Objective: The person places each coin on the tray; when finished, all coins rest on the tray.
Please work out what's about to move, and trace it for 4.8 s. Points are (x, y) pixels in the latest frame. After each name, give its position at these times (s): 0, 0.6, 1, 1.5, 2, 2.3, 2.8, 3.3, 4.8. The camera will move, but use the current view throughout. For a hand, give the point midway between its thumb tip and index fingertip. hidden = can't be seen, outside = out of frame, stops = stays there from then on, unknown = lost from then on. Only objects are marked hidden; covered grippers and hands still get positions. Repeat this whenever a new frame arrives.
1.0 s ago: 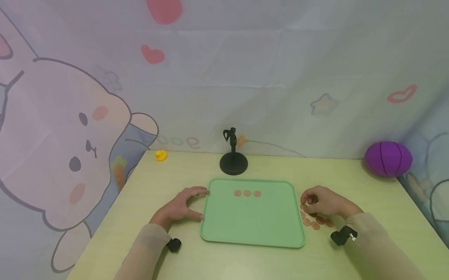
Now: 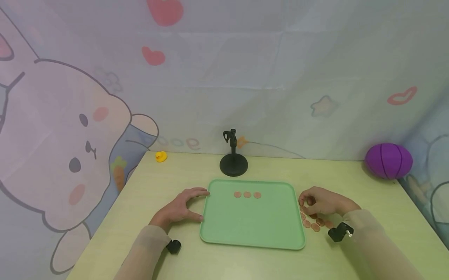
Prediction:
copper coin: (304, 209) (304, 209) (304, 208) (304, 207) (305, 206) (306, 205) (306, 203) (303, 199) (257, 204)
right hand: (297, 205) (297, 205) (297, 205) (298, 203) (296, 202) (296, 201) (296, 200) (293, 194) (252, 199)

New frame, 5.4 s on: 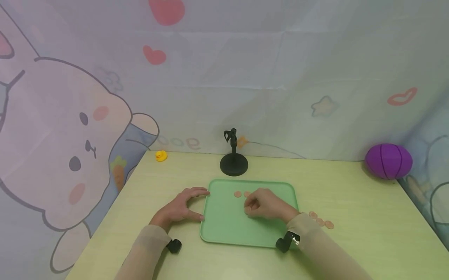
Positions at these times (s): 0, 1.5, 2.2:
copper coin: (248, 210) (238, 203) (238, 203)
right hand: (245, 207) (235, 199) (241, 199)

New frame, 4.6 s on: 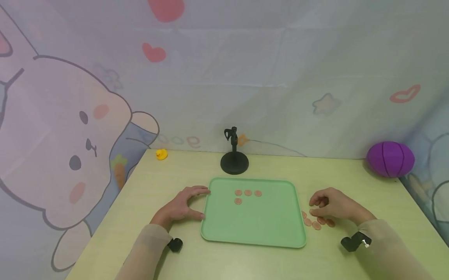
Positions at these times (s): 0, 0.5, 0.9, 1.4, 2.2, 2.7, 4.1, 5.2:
copper coin: (313, 212) (311, 209) (311, 208) (311, 208) (311, 208) (310, 208) (310, 207) (303, 198)
right hand: (304, 206) (303, 205) (304, 205) (304, 206) (304, 205) (303, 205) (299, 203) (294, 193)

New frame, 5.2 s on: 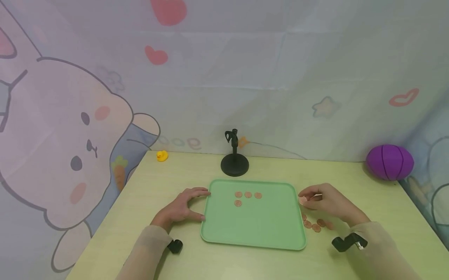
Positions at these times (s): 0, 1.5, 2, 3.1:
copper coin: (303, 200) (261, 208) (256, 208) (249, 204)
right hand: (294, 195) (257, 204) (253, 205) (247, 200)

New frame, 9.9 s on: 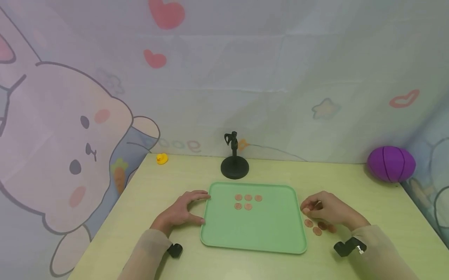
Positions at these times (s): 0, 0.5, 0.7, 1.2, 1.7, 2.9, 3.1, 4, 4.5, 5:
copper coin: (306, 211) (310, 206) (306, 202) (290, 201) (272, 204) (263, 208) (262, 208) stops
right hand: (296, 207) (300, 201) (298, 197) (283, 196) (267, 200) (258, 204) stops

